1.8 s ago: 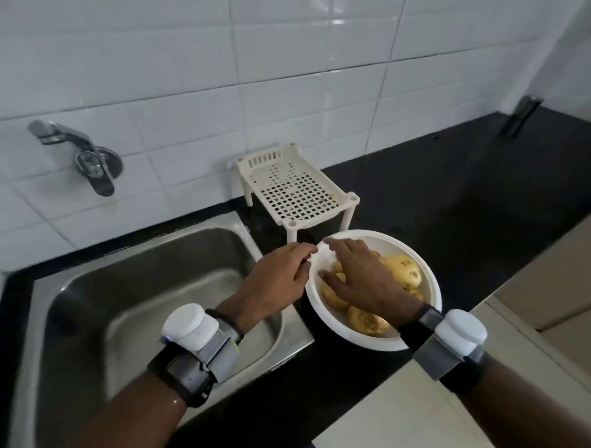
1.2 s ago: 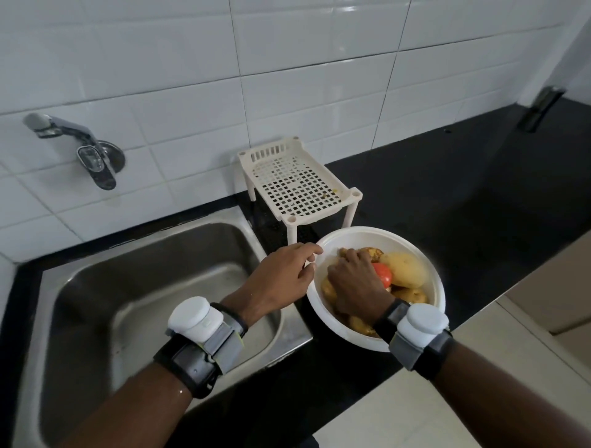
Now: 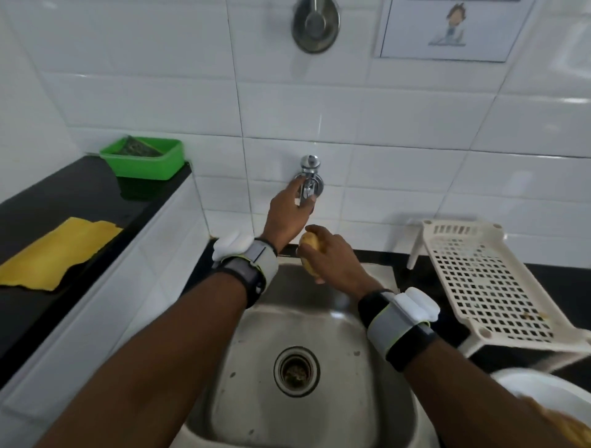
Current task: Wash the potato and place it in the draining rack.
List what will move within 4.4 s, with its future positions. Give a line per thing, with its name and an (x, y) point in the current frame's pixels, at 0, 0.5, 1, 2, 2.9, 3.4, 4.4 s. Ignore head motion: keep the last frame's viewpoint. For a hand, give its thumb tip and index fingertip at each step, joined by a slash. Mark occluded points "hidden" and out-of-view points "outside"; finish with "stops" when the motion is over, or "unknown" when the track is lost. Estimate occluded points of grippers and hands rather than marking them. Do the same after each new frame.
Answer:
yellow-brown potato: (310, 251) (305, 256) (305, 264) hidden (299, 264) (300, 274) hidden
left hand: (313, 193)/(306, 177) (297, 186)/(300, 192) (301, 240)/(303, 246) (291, 242)/(306, 260) (306, 261)/(299, 257) (299, 254)/(303, 265) (309, 251)/(315, 250)
right hand: (295, 246)/(302, 225) (300, 242)/(304, 234) (295, 255)/(301, 252) (297, 255)/(289, 256) (312, 258)/(300, 267) (306, 258)/(293, 266) (309, 252)/(295, 265)

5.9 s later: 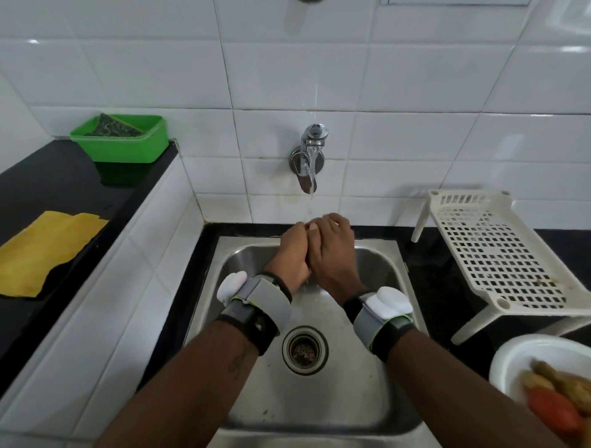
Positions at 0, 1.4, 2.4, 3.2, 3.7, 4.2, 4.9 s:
yellow-brown potato: hidden (309, 242) (316, 245) (303, 235) (309, 231) (309, 230) (313, 234)
left hand: (306, 227)/(321, 230) (298, 213)/(309, 227) (300, 217)/(311, 222) (282, 204)/(297, 221) (291, 194)/(309, 163) (306, 199)/(300, 178) (322, 228)/(312, 222)
right hand: (316, 223)/(308, 232) (312, 206)/(297, 231) (309, 207)/(297, 224) (300, 200)/(297, 231) (291, 228)/(308, 214) (290, 235)/(307, 216) (307, 252)/(311, 226)

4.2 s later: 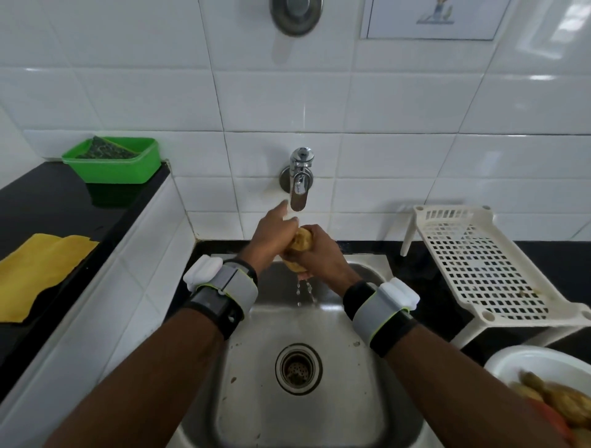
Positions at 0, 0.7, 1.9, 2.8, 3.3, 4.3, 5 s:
yellow-brown potato: (299, 247) (303, 251) (441, 219) (440, 229) stops
yellow-brown potato: hidden hidden hidden outside outside (447, 327) (303, 265)
left hand: (296, 217)/(289, 196) (311, 245)/(302, 239) (421, 241)/(417, 237) (492, 269)/(509, 249) outside (388, 289)/(401, 281) (304, 208)/(291, 194)
right hand: (280, 253)/(296, 233) (298, 269)/(301, 243) (430, 233)/(451, 214) (489, 260)/(486, 243) outside (417, 342)/(417, 292) (286, 279)/(307, 246)

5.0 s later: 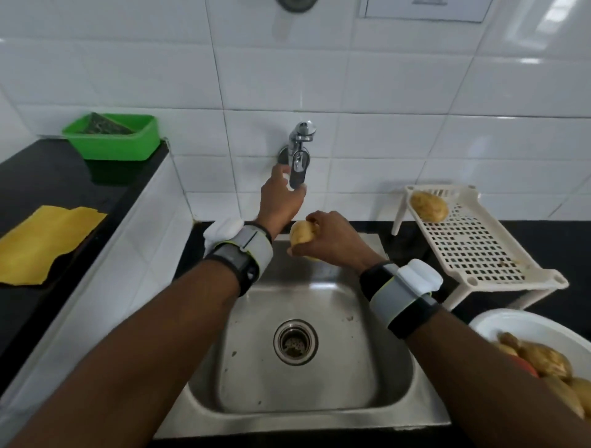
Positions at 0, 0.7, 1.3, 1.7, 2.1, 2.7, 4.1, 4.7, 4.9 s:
yellow-brown potato: (304, 236) (294, 224) (291, 246) (291, 277) (290, 275) (288, 273) (290, 275) stops
left hand: (304, 185)/(290, 172) (308, 164)/(300, 162) (295, 209)/(286, 218) (295, 265)/(304, 269) (277, 247)/(304, 280) (280, 263)/(293, 274) (279, 257)/(282, 265) (273, 257)/(289, 276) (274, 262)/(289, 280)
right hand: (288, 251)/(306, 221) (276, 239)/(294, 218) (279, 259)/(292, 249) (282, 277)/(280, 273) (285, 262)/(283, 274) (287, 266)/(280, 273) (295, 254)/(289, 270) (290, 264)/(290, 270) (287, 271)/(293, 268)

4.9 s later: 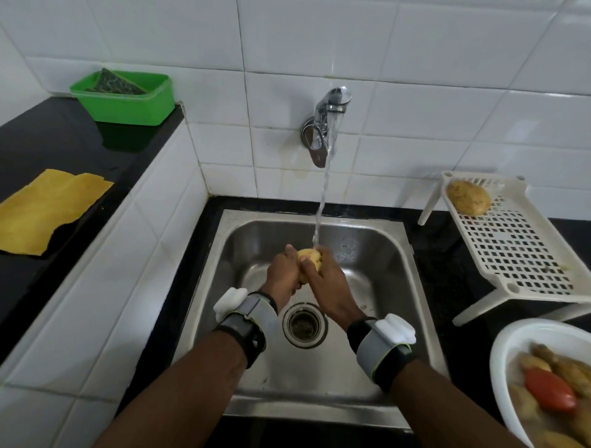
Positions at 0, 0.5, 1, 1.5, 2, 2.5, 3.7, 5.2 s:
left hand: (290, 244)/(304, 264) (319, 246)/(315, 244) (296, 240)/(308, 256) (311, 237)/(310, 248) (305, 242)/(315, 260) (305, 246)/(308, 255) (303, 233)/(300, 244) (302, 245)/(310, 249)
right hand: (303, 256)/(308, 253) (322, 242)/(304, 260) (314, 247)/(308, 255) (321, 237)/(312, 248) (315, 244)/(311, 252) (314, 237)/(303, 247) (329, 236)/(310, 251) (317, 257)/(308, 249)

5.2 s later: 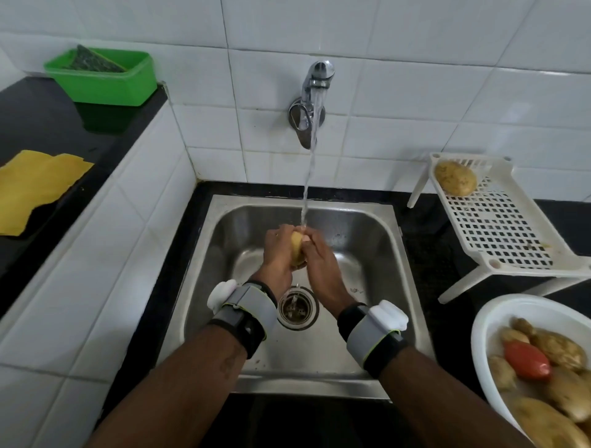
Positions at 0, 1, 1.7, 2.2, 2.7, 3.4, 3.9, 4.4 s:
yellow-brown potato: (297, 248) hidden (298, 220) (302, 215) (301, 212) (307, 242) (389, 203) (500, 165)
left hand: (291, 228)/(299, 232) (300, 213)/(313, 216) (285, 135)/(293, 111) (293, 154)/(307, 106) (303, 201)/(302, 198) (307, 230)/(299, 233) (376, 185)/(380, 196) (490, 160)/(475, 144)
right hand: (305, 239)/(296, 231) (311, 210)/(291, 228) (288, 201)/(302, 201) (285, 205)/(307, 191) (286, 224)/(297, 202) (296, 266)/(315, 217) (379, 215)/(389, 198) (493, 169)/(503, 166)

